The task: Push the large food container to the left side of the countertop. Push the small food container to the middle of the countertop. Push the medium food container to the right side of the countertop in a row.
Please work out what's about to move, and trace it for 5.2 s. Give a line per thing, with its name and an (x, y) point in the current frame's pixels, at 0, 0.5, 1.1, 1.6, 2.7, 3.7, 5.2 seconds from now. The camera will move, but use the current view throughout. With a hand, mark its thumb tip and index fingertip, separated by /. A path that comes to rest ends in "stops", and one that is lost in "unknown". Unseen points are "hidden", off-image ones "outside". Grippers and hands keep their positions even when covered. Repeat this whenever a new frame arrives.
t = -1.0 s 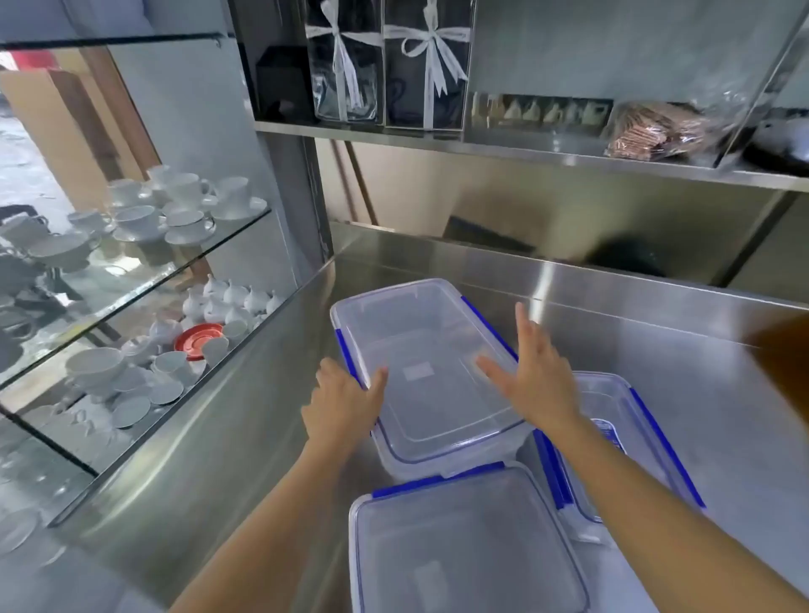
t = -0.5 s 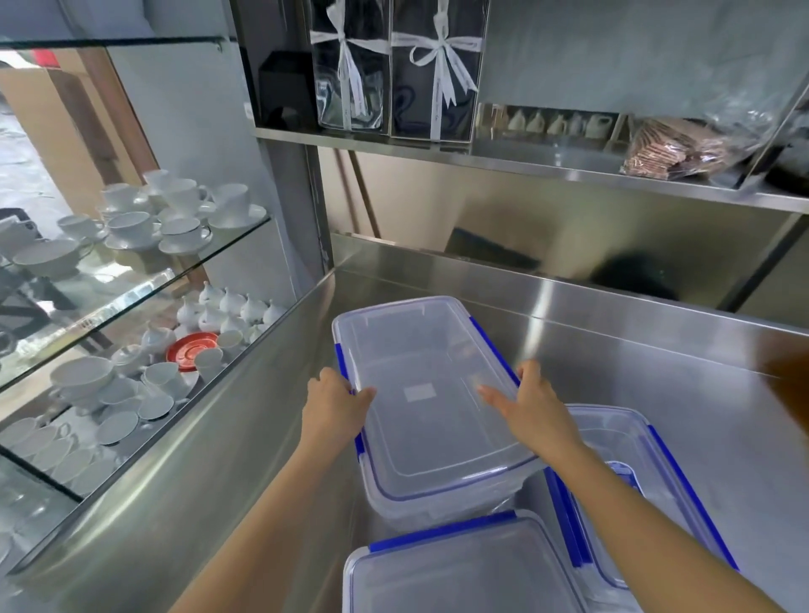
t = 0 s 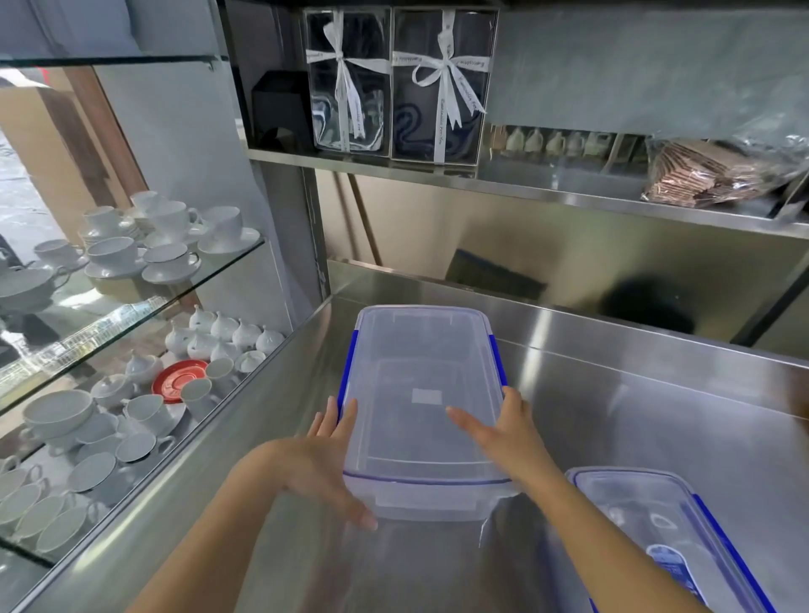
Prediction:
large clear food container with blue clips: (423, 403) (417, 368) (413, 353) (401, 348) stops
small clear food container with blue label: (674, 556) (674, 556) (674, 556) (674, 556) (606, 470) (556, 374) (556, 372)
left hand: (381, 520)/(352, 393) (360, 434)/(350, 355) (347, 409)/(348, 347) (551, 474)/(521, 432) (606, 536)/(596, 472) (539, 427)/(508, 385) (501, 585)/(439, 544)
right hand: (451, 404)/(487, 386) (448, 458)/(475, 363) (431, 430)/(461, 356) (586, 458)/(610, 416) (647, 578)/(660, 463) (582, 438)/(596, 405) outside

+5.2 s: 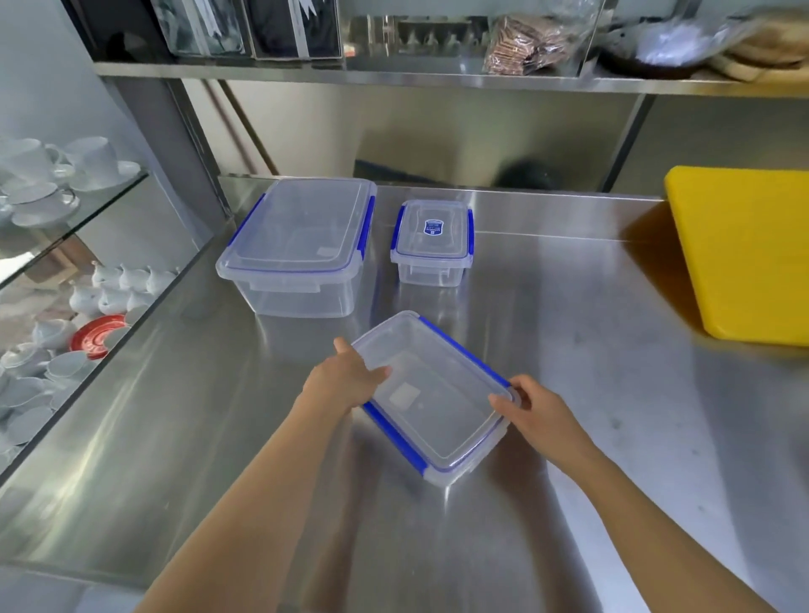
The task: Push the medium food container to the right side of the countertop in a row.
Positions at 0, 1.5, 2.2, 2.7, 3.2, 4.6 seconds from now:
medium clear food container with blue clips: (430, 394) (542, 241) (556, 221) (631, 219) (604, 182) (604, 182)
left hand: (387, 367)/(344, 359) (521, 277)/(501, 245) (535, 253)/(519, 243) (601, 258)/(581, 247) (474, 214)/(454, 201) (376, 185)/(367, 182)
right hand: (489, 394)/(496, 400) (546, 282)/(565, 245) (560, 273)/(577, 237) (632, 279)/(654, 242) (614, 222)/(633, 208) (461, 209)/(475, 198)

